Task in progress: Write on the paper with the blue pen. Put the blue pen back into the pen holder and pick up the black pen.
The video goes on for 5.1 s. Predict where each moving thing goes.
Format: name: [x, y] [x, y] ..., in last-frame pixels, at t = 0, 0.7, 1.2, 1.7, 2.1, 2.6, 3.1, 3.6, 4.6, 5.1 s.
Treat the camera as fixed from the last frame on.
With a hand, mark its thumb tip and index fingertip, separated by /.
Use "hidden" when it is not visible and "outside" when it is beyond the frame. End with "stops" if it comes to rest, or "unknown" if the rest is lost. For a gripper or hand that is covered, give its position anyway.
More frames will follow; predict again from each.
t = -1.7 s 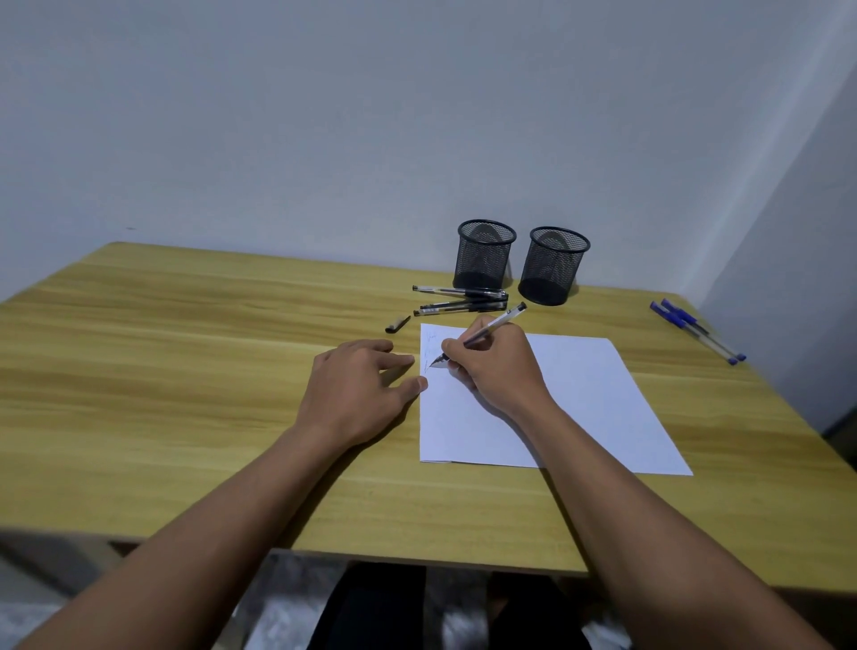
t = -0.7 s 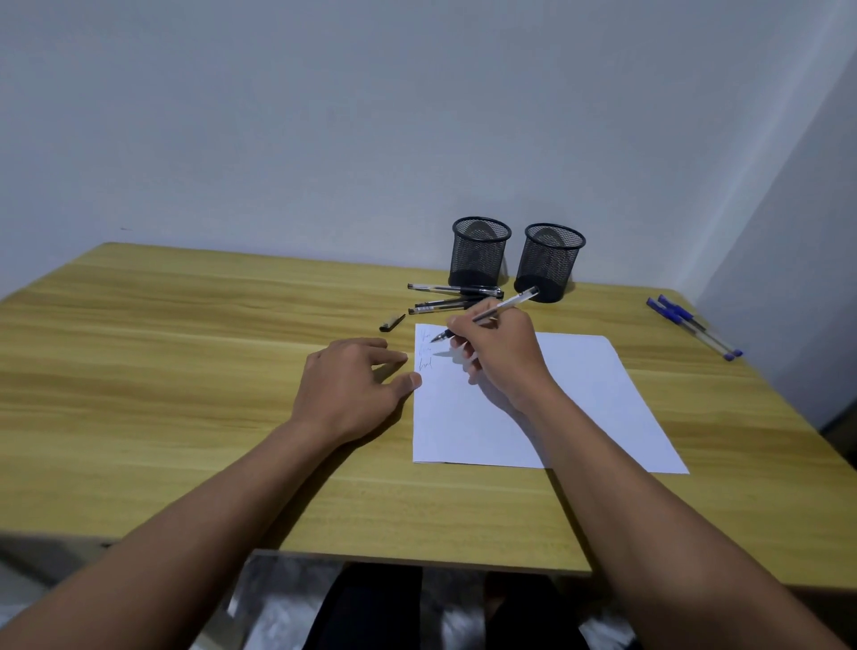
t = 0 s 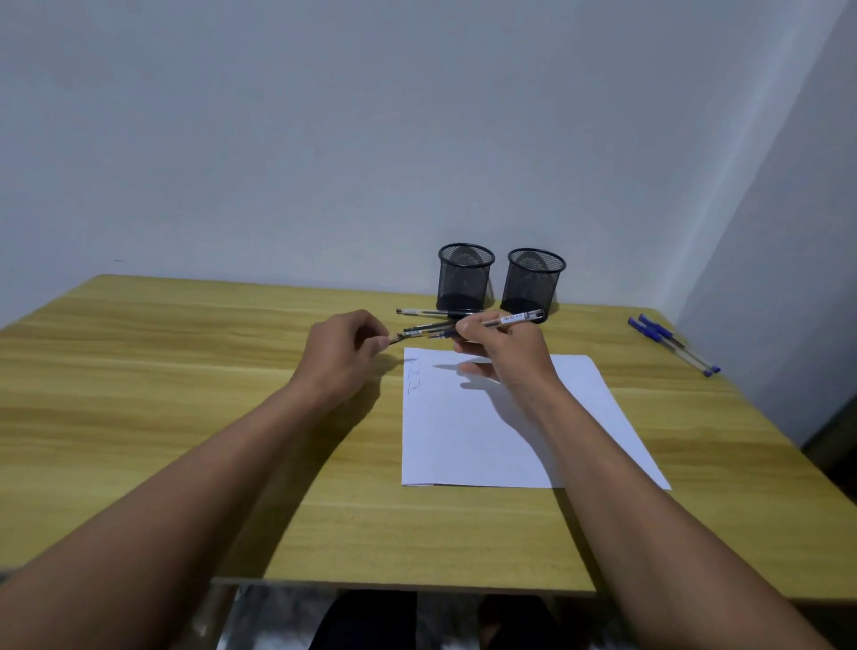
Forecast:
black gel pen with white label: [487, 324] [515, 318] [527, 320] [541, 304] [612, 306] [690, 336] [669, 344] [645, 356] stops
black gel pen with clear barrel: [435, 312] [435, 312] [435, 312] [435, 312] [435, 312] [435, 312] [435, 312] [435, 312] [449, 315] [443, 294]
pen cap with black clip: [394, 339] [446, 320] [465, 318] [475, 309] hidden hidden hidden hidden hidden hidden
left hand: [382, 335]/[387, 339] [436, 318]/[440, 320] [451, 318]/[454, 317] [461, 306]/[466, 310] [538, 295]/[544, 296] [630, 333]/[609, 317] [633, 345]/[611, 326] [584, 334]/[571, 315] [415, 312]/[417, 304] [404, 281]/[420, 274]
right hand: [458, 327]/[459, 328] [479, 315]/[481, 315] [486, 317]/[487, 318] [532, 312]/[533, 303] [607, 314]/[605, 310] [694, 346]/[684, 349] [666, 347]/[666, 350] [636, 322]/[634, 316] [487, 314]/[479, 316] [464, 299]/[460, 300]

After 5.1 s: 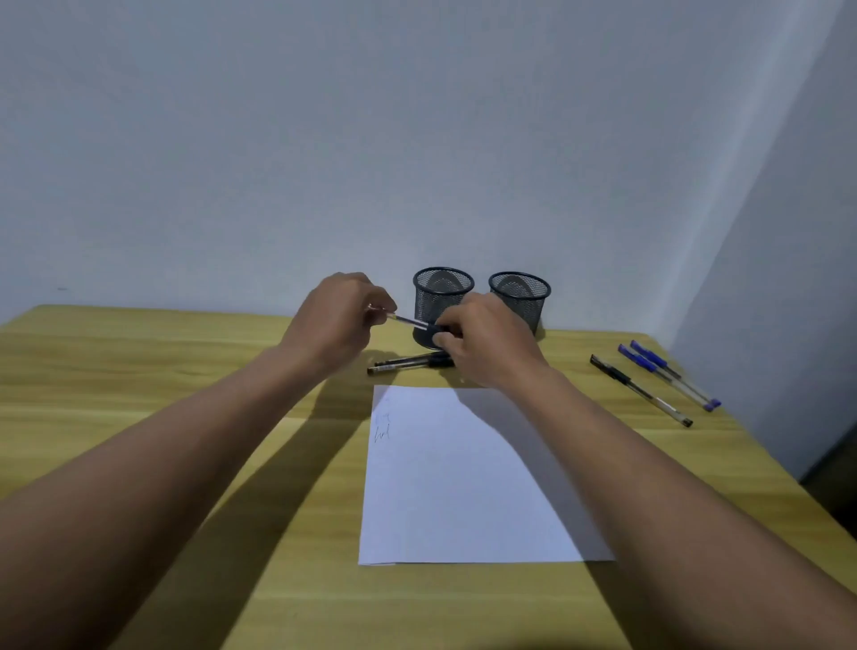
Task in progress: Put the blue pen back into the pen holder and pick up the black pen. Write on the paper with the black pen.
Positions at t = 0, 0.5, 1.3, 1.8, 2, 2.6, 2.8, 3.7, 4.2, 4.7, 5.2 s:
black gel pen with clear barrel: [418, 323] [477, 310] [481, 315] [450, 381] [443, 401] [440, 406] [439, 411] [451, 406] [447, 391] [462, 380] [503, 349]
pen cap with black clip: hidden [411, 339] [347, 330] [342, 388] [338, 390] [334, 403] [334, 403] [334, 403] [334, 403] [347, 388] [402, 360]
left hand: [374, 310]/[392, 302] [401, 341]/[409, 335] [334, 329]/[341, 330] [342, 388]/[339, 386] [348, 390]/[334, 374] [373, 484]/[362, 444] [373, 483]/[363, 443] [374, 480]/[363, 442] [374, 480]/[364, 447] [350, 387]/[342, 392] [396, 377]/[395, 362]
right hand: [441, 330]/[436, 330] [428, 328]/[435, 327] [440, 322]/[440, 325] [417, 390]/[409, 399] [403, 410]/[402, 428] [401, 418]/[404, 434] [400, 424]/[402, 437] [417, 415]/[417, 432] [413, 396]/[409, 410] [437, 382]/[431, 391] [473, 347]/[474, 349]

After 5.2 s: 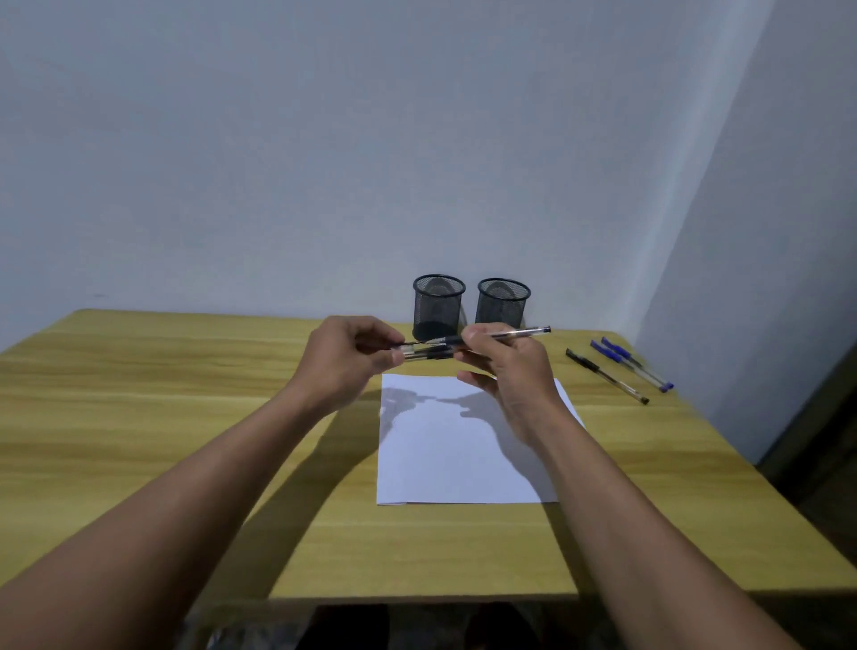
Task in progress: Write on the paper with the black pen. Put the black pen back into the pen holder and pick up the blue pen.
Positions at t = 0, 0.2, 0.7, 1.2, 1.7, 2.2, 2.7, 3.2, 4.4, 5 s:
black gel pen with clear barrel: [487, 336] [486, 334] [497, 322] [514, 341] [638, 354] [626, 371] stops
black gel pen with silvery barrel: [418, 358] [418, 358] [418, 358] [418, 358] [418, 358] [418, 358] [419, 358] [420, 357] [450, 336] [446, 355]
pen cap with black clip: [406, 346] [421, 344] [443, 329] hidden hidden hidden hidden hidden hidden hidden
pen cap with black clip: hidden hidden hidden hidden hidden hidden hidden hidden [397, 343] [348, 366]
left hand: [401, 360]/[400, 347] [414, 353]/[414, 340] [433, 337]/[434, 327] [462, 333]/[467, 325] [585, 354]/[567, 342] [611, 383]/[575, 377] [493, 342]/[481, 339] [384, 361]/[389, 359] [390, 344]/[394, 341] [339, 364]/[342, 361]
right hand: [462, 334]/[463, 334] [461, 331]/[462, 330] [466, 323]/[470, 324] [524, 345]/[523, 342] [649, 359]/[644, 364] [641, 366]/[638, 373] [544, 338]/[541, 335] [458, 356]/[442, 360] [421, 334]/[420, 336] [421, 351]/[414, 361]

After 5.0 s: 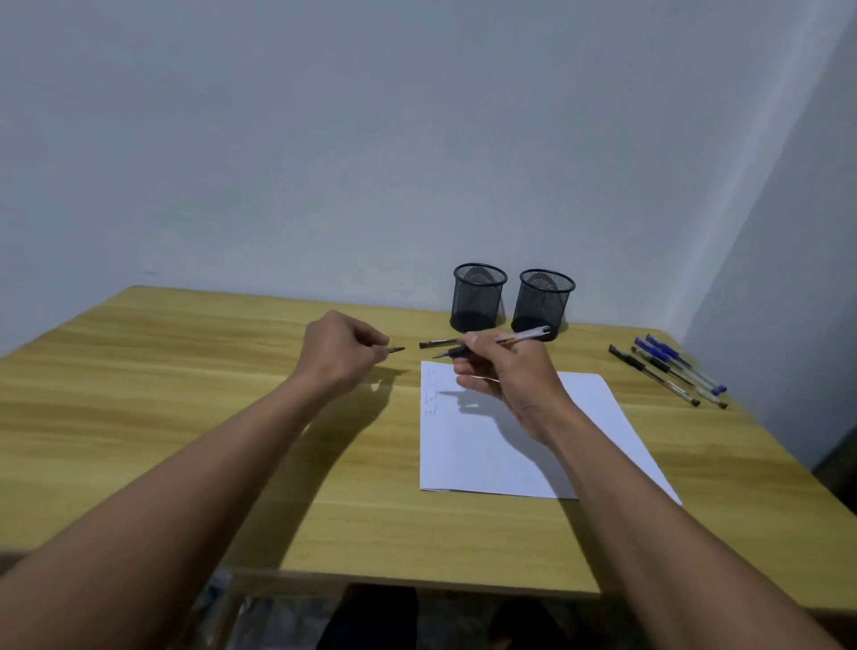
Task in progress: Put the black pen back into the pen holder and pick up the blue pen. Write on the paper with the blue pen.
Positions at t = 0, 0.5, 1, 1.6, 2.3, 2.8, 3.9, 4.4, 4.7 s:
black gel pen with silvery barrel: [493, 343] [489, 387] [476, 396] [483, 396] [488, 394] [496, 349] [549, 323] [550, 323] [566, 329]
pen cap with black clip: [392, 350] [396, 361] [397, 368] [397, 368] [397, 368] [399, 358] [487, 331] [493, 326] hidden
left hand: [382, 347]/[386, 345] [403, 366]/[396, 356] [423, 438]/[409, 400] [423, 438]/[408, 400] [423, 438]/[407, 400] [401, 353]/[386, 357] [474, 335]/[478, 331] [483, 329]/[485, 326] [498, 325]/[500, 323]
right hand: [467, 337]/[460, 347] [459, 392]/[462, 402] [440, 404]/[445, 414] [447, 404]/[452, 413] [459, 404]/[466, 417] [473, 352]/[466, 361] [517, 323]/[518, 321] [535, 323]/[536, 319] [569, 335]/[568, 326]

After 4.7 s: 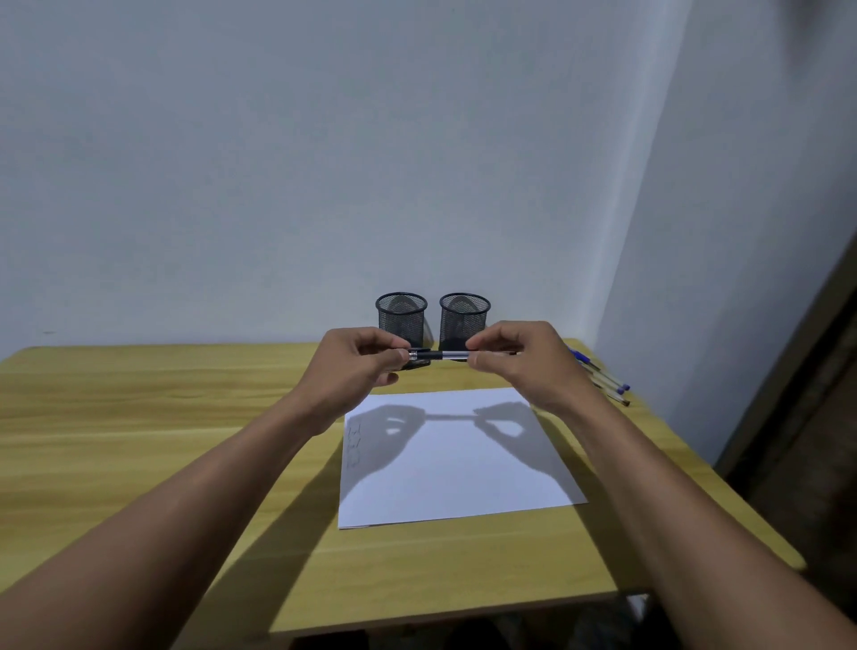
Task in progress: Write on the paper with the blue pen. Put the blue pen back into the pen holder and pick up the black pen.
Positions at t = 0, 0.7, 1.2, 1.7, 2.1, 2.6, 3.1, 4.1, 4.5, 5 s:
black gel pen with silvery barrel: [462, 354] [589, 383] [583, 400] [574, 407] stops
black gel pen with dark barrel: [383, 371] [383, 371] [383, 371] [383, 371] [386, 369] [383, 352] [431, 352] [403, 358] [395, 358] [407, 385]
pen cap with black clip: hidden hidden hidden hidden hidden hidden [379, 367] [353, 369] [345, 372] [325, 403]
left hand: [403, 356]/[406, 353] [530, 366]/[516, 359] [537, 375]/[520, 367] [444, 358]/[446, 362] [356, 371]/[357, 363] [348, 344]/[359, 333] [369, 363]/[379, 369] [342, 369]/[348, 371] [329, 372]/[334, 374] [328, 409]/[324, 401]
right hand: [470, 358]/[468, 351] [600, 388]/[595, 394] [586, 399]/[586, 392] [490, 365]/[485, 361] [419, 369]/[414, 373] [411, 358]/[406, 359] [400, 363]/[397, 358] [371, 362]/[370, 366] [371, 362]/[370, 364] [384, 390]/[384, 399]

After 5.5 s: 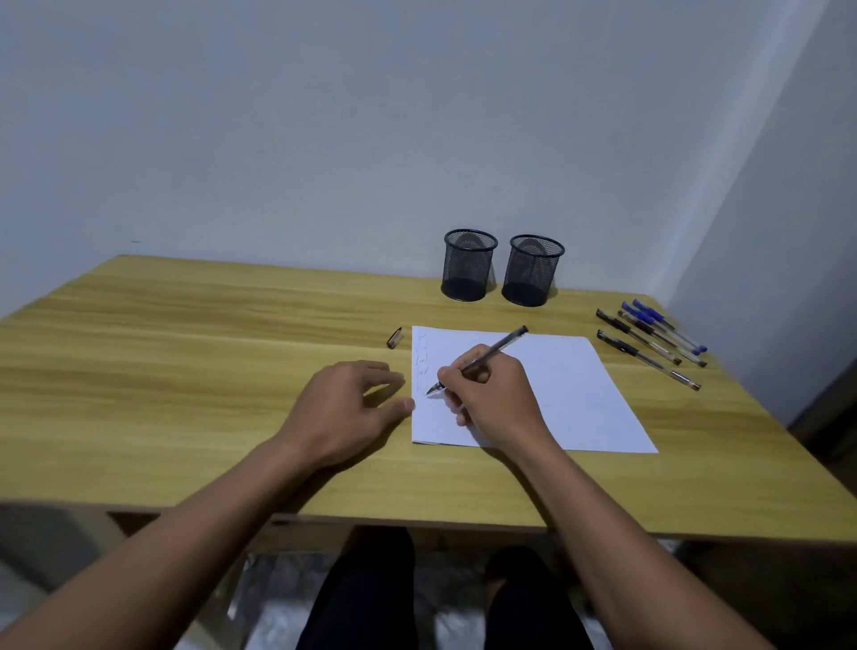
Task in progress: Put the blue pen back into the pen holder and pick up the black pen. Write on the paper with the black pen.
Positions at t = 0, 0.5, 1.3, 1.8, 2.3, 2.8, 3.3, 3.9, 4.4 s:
black gel pen with dark barrel: [478, 359] [470, 366] [480, 367] [486, 359] [516, 321] [526, 294] [548, 283] [535, 291] [595, 301]
pen cap with black clip: [395, 338] [395, 338] [395, 338] [395, 338] [398, 329] [432, 302] [476, 295] hidden hidden
left hand: [412, 399]/[401, 376] [415, 404]/[408, 376] [416, 406]/[408, 377] [417, 404]/[409, 375] [405, 325]/[391, 333] [425, 317]/[429, 304] [468, 304]/[469, 293] [467, 302]/[468, 302] [536, 296]/[528, 286]
right hand: [445, 370]/[449, 383] [437, 373]/[443, 384] [448, 377]/[452, 387] [453, 372]/[458, 382] [489, 326]/[484, 337] [496, 299]/[494, 300] [506, 292]/[507, 288] [536, 282]/[548, 270] [589, 310]/[580, 306]

